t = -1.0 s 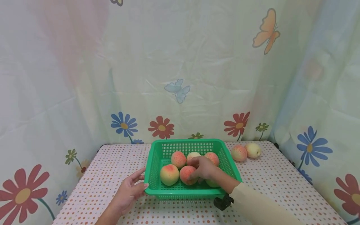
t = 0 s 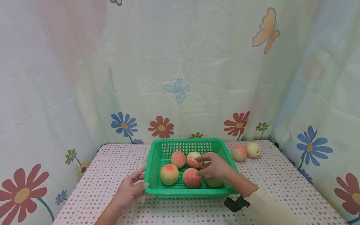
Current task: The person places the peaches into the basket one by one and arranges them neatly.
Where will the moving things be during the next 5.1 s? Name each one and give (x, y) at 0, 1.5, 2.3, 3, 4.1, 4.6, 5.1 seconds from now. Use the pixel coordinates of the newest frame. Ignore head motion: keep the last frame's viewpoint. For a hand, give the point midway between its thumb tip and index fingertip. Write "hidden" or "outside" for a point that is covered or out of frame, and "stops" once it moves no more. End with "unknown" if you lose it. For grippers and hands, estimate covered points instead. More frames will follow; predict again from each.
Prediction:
right hand: (204, 167) (242, 147) (253, 145) (262, 145) (260, 147) (259, 146) unknown

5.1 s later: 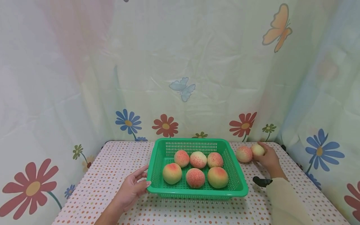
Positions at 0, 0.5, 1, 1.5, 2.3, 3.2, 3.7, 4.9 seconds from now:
pale yellow peach: (258, 151) (259, 153) (261, 155) (263, 157) (263, 160) (261, 162) (260, 162) (251, 163)

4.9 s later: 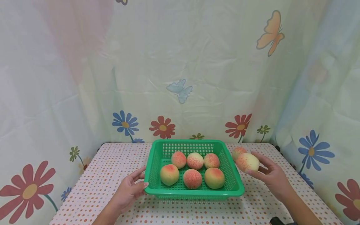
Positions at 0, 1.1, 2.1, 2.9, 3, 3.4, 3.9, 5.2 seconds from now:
pale yellow peach: (247, 163) (228, 164) (208, 166) (193, 172) (191, 173) (185, 176) (179, 179) (178, 183)
right hand: (256, 159) (237, 161) (216, 164) (201, 169) (199, 170) (192, 174) (187, 177) (193, 177)

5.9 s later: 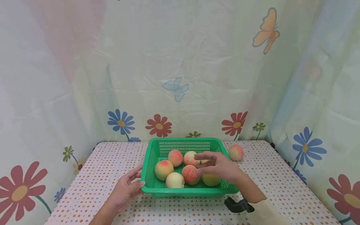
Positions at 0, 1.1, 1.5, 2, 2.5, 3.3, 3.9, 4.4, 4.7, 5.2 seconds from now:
right hand: (205, 163) (236, 145) (241, 143) (244, 143) (243, 146) stops

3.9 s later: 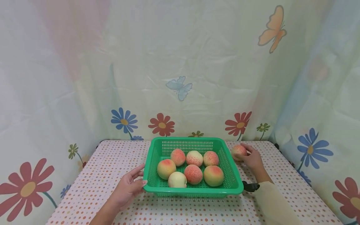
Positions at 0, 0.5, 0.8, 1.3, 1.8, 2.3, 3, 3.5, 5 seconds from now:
pink and cream speckled peach: (239, 153) (239, 152) (239, 152) (239, 153) (239, 156) (241, 157) (245, 159) (246, 159) (219, 170)
right hand: (247, 148) (247, 148) (247, 148) (246, 149) (246, 150) (249, 152) (254, 153) (256, 154) (227, 166)

